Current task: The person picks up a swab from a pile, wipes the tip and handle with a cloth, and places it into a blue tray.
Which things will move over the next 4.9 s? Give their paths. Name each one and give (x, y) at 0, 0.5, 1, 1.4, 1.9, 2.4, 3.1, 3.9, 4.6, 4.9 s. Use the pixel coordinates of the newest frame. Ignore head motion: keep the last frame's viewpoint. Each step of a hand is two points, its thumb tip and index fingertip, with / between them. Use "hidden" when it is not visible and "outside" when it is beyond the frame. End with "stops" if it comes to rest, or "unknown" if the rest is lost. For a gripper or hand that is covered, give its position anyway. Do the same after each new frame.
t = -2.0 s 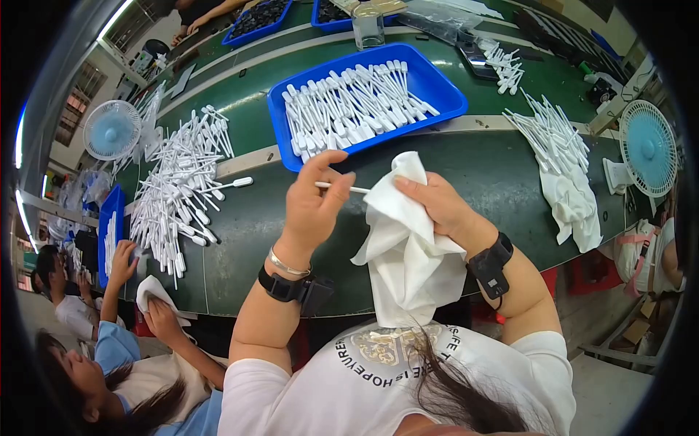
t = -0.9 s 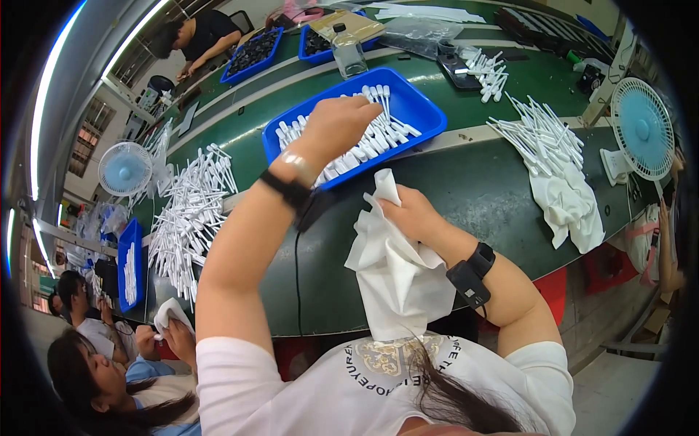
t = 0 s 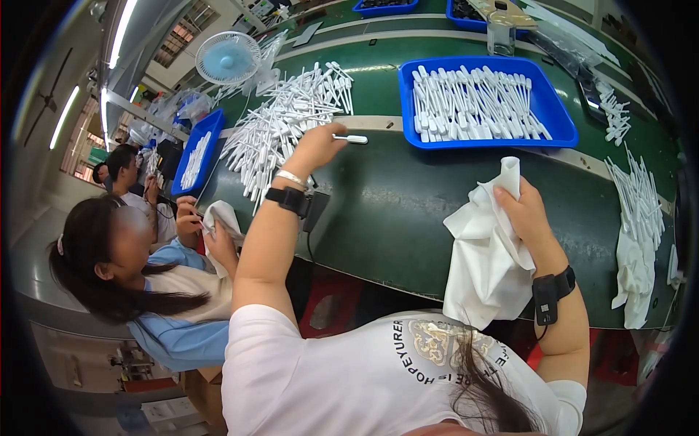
white wiping cloth: (488, 251) (488, 248) (494, 240) (492, 248) (490, 245) (490, 239) (483, 244) (502, 235) (478, 254) (473, 265)
white plastic swab: (341, 137) (332, 169) (493, 180) (507, 189) (491, 175) (467, 162) (499, 187) (499, 202) (504, 178) (452, 187)
left hand: (343, 140)/(342, 141) (343, 171)/(331, 167) (479, 205)/(486, 204) (480, 220)/(483, 224) (475, 208)/(478, 214) (463, 187)/(472, 194) (475, 226)/(479, 215) (463, 210)/(477, 224) (474, 222)/(485, 185) (451, 178)/(458, 179)
right hand: (499, 190)/(497, 185) (498, 191)/(498, 182) (516, 180)/(504, 170) (498, 195)/(493, 188) (502, 194)/(511, 177) (511, 188)/(500, 184) (486, 205)/(482, 198) (541, 173)/(532, 169) (479, 208)/(473, 201) (463, 224)/(469, 217)

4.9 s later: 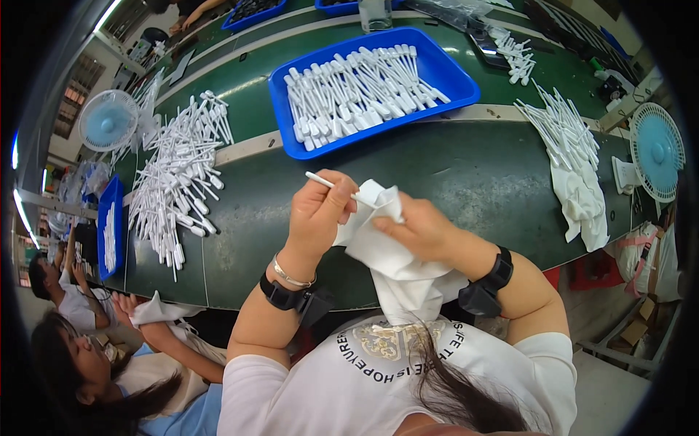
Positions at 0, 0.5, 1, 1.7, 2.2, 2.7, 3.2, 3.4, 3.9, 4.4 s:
white wiping cloth: (402, 262) (406, 259) (410, 242) (406, 248) (400, 250) (404, 249) (399, 247) (402, 241) (408, 240) (404, 234)
white plastic swab: (349, 194) (367, 205) (340, 195) (427, 66) (431, 80) stops
white plastic swab: hidden hidden hidden hidden hidden hidden (214, 181) (234, 182) (405, 172) (401, 172)
left hand: (345, 185)/(354, 182) (367, 201)/(372, 207) (321, 189)/(334, 192) (424, 51)/(425, 59) (430, 58)/(433, 68) (217, 179)/(211, 186) (217, 186)/(217, 197) (238, 202)/(248, 203) (403, 208)/(402, 195) (399, 216)/(404, 206)
right hand: (376, 226)/(381, 214) (376, 221)/(382, 210) (407, 179)/(390, 187) (383, 192)/(382, 197) (389, 195)/(385, 196) (386, 198)/(382, 192) (380, 199)/(378, 192) (394, 178)/(386, 178) (403, 173)/(393, 175) (396, 194)/(395, 187)

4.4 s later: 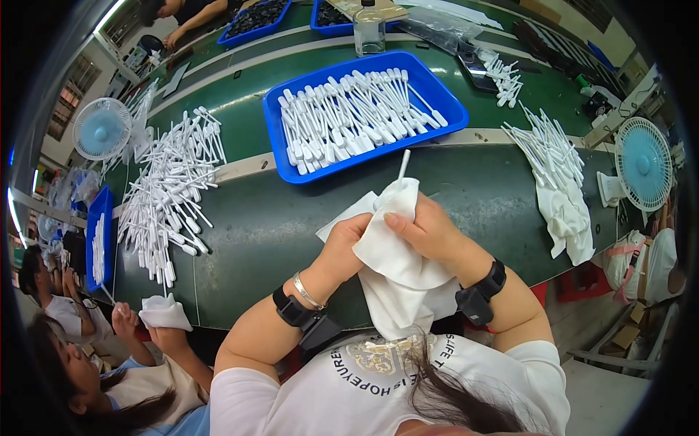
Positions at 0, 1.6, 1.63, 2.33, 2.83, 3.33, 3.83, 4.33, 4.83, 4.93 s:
white wiping cloth: (395, 256) (405, 244) (403, 246) (391, 277) (398, 265) (397, 271) (406, 265) (395, 267) (403, 260) (392, 266)
white plastic swab: (393, 196) (414, 204) (413, 201) (355, 208) (350, 207) (347, 205) (370, 188) (432, 82) (428, 107) (428, 107)
left hand: (391, 239)/(395, 229) (386, 232)/(392, 236) (384, 229)/(389, 227) (327, 194)/(332, 177) (333, 195)/(345, 198) (299, 196)/(319, 199) (313, 175)/(331, 178) (403, 61)/(405, 77) (384, 93)/(381, 100) (308, 111)/(304, 112)
right hand: (389, 217)/(387, 210) (419, 179)/(408, 181) (409, 189)/(399, 190) (372, 239)/(370, 229) (390, 215)/(383, 208) (383, 239)/(372, 237) (401, 208)/(390, 219) (375, 219)/(384, 223) (385, 220)/(385, 218) (379, 220)/(380, 220)

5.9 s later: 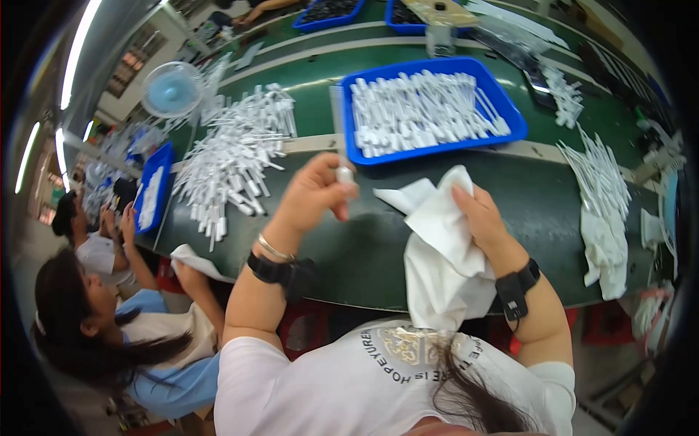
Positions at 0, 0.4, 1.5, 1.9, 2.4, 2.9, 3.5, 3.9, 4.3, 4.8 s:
white plastic swab: (340, 140) (438, 171) (436, 183) (445, 184) (457, 194) (458, 196) (454, 192) (451, 187) (410, 196) (397, 187)
left hand: (349, 182)/(352, 169) (434, 199)/(439, 190) (432, 210)/(432, 217) (435, 218)/(437, 221) (432, 230)/(435, 225) (431, 226)/(432, 219) (431, 213)/(438, 214) (422, 199)/(428, 181) (411, 194)/(419, 196) (383, 175)/(397, 179)
right hand: (454, 191)/(444, 193) (467, 181)/(455, 176) (454, 198)/(463, 199) (455, 194)/(451, 197) (442, 211)/(439, 209) (448, 199)/(445, 196) (465, 186)/(457, 182) (437, 208)/(430, 202) (423, 226)/(419, 219) (442, 202)/(430, 203)

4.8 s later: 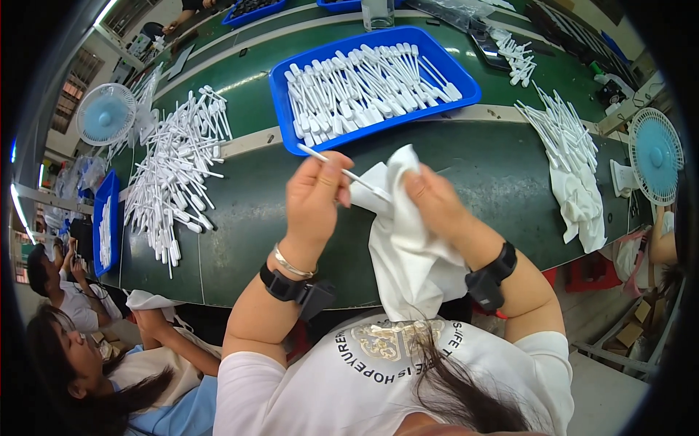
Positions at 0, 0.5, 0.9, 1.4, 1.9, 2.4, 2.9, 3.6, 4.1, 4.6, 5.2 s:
white wiping cloth: (413, 240) (412, 255) (410, 244) (405, 248) (410, 246) (402, 245) (405, 242) (416, 237) (413, 242) (411, 244) (391, 251)
white plastic swab: (347, 173) (335, 182) (336, 174) (423, 52) (441, 81) hidden hidden hidden hidden hidden hidden
white plastic swab: hidden hidden hidden hidden hidden hidden (225, 155) (377, 169) (370, 172) (493, 109) hidden
left hand: (329, 162)/(345, 164) (327, 176)/(343, 173) (319, 175)/(334, 171) (418, 33)/(419, 50) (428, 66)/(433, 74) (190, 163)/(191, 161) (242, 182)/(240, 173) (384, 207)/(383, 203) (375, 203)/(377, 200) (485, 115)/(484, 130) (492, 51)/(492, 48)
right hand: (401, 181)/(387, 183) (396, 203)/(374, 211) (399, 180)/(377, 190) (382, 190)/(379, 197) (395, 188)/(389, 194) (392, 186)/(383, 192) (396, 181)/(387, 188) (417, 160)/(398, 170) (403, 164)/(390, 176) (410, 141)/(394, 155) (374, 178)/(362, 165)

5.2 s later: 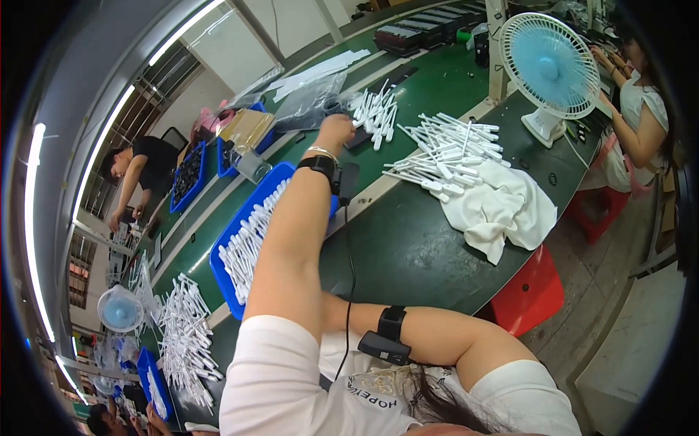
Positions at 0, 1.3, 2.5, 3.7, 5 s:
white wiping cloth: (333, 351) (339, 334) (338, 334) (345, 337) (329, 327)
bunch of white plastic swabs: hidden (198, 314) (228, 343) stops
white plastic swab: hidden hidden (272, 349) (285, 301) (320, 312)
left hand: (357, 129)/(357, 125) (201, 320)/(199, 306) (246, 363)/(243, 351) (292, 322)/(296, 324) (312, 334)/(310, 330)
right hand: (292, 309)/(287, 300) (313, 296)/(314, 298) (309, 297)/(311, 299) (319, 315)/(329, 303) (313, 284)/(308, 282)

